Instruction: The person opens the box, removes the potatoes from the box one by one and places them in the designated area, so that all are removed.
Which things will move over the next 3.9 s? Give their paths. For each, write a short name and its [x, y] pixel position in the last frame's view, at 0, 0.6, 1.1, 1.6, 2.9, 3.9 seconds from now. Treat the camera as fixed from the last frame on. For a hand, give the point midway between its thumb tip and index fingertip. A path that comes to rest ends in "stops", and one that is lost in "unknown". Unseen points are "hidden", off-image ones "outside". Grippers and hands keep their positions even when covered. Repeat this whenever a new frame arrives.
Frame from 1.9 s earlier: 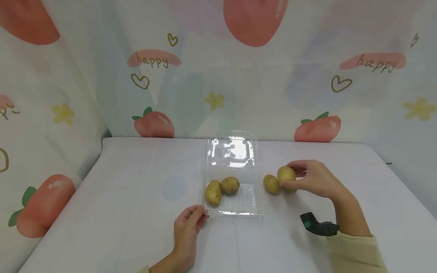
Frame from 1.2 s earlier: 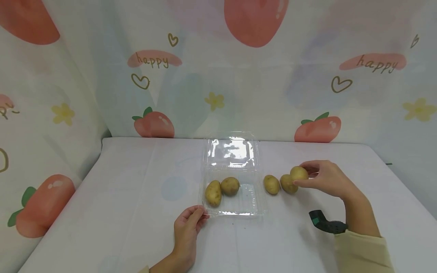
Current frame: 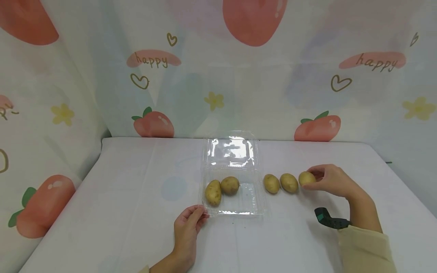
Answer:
right hand: [311, 180] [310, 182] [309, 184] [309, 184] [273, 175] [248, 181]

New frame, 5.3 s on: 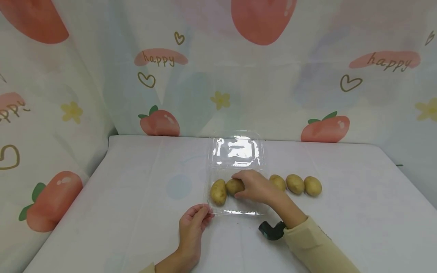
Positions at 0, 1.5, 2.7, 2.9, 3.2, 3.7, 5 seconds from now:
brownish round potato: [235, 187] [245, 182] [272, 181] [278, 182] [283, 185] [286, 195] [285, 202]
right hand: [242, 187] [249, 184] [276, 184] [282, 184] [287, 188] [289, 196] [288, 203]

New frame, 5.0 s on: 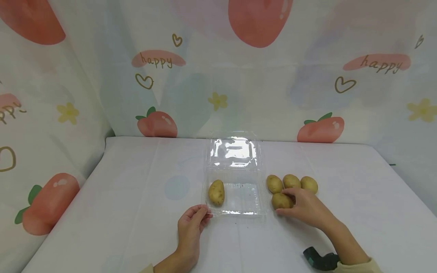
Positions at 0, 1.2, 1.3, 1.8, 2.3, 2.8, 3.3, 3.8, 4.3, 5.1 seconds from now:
right hand: [285, 203] [289, 199] [290, 193] [258, 186] [243, 188] [235, 191] [231, 193] [227, 194] stops

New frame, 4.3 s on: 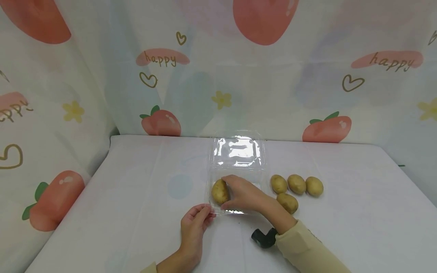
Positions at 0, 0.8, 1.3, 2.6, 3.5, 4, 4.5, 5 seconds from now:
long yellow potato: [220, 192] [220, 192] [220, 192] [222, 192] [231, 185] [243, 180] [249, 182] [260, 182]
right hand: [230, 193] [228, 194] [227, 192] [228, 195] [237, 187] [248, 184] [255, 184] [265, 184]

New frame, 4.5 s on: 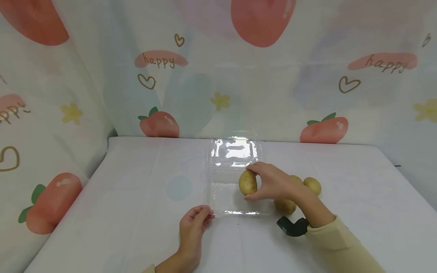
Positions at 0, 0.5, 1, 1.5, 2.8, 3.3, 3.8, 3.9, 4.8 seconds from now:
long yellow potato: [248, 183] [258, 183] [269, 185] [279, 187] [299, 194] [305, 198] [307, 201] [307, 202] [308, 208]
right hand: [253, 185] [263, 184] [273, 186] [283, 188] [303, 195] [308, 199] [309, 202] [310, 203] [310, 208]

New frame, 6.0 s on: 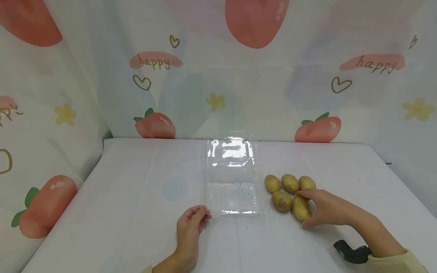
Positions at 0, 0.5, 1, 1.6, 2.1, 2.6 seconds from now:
left hand: [213, 206] [213, 206] [213, 206] [212, 201] [212, 194] [212, 187]
right hand: [304, 209] [307, 209] [316, 212] [320, 214] [321, 218] [320, 220]

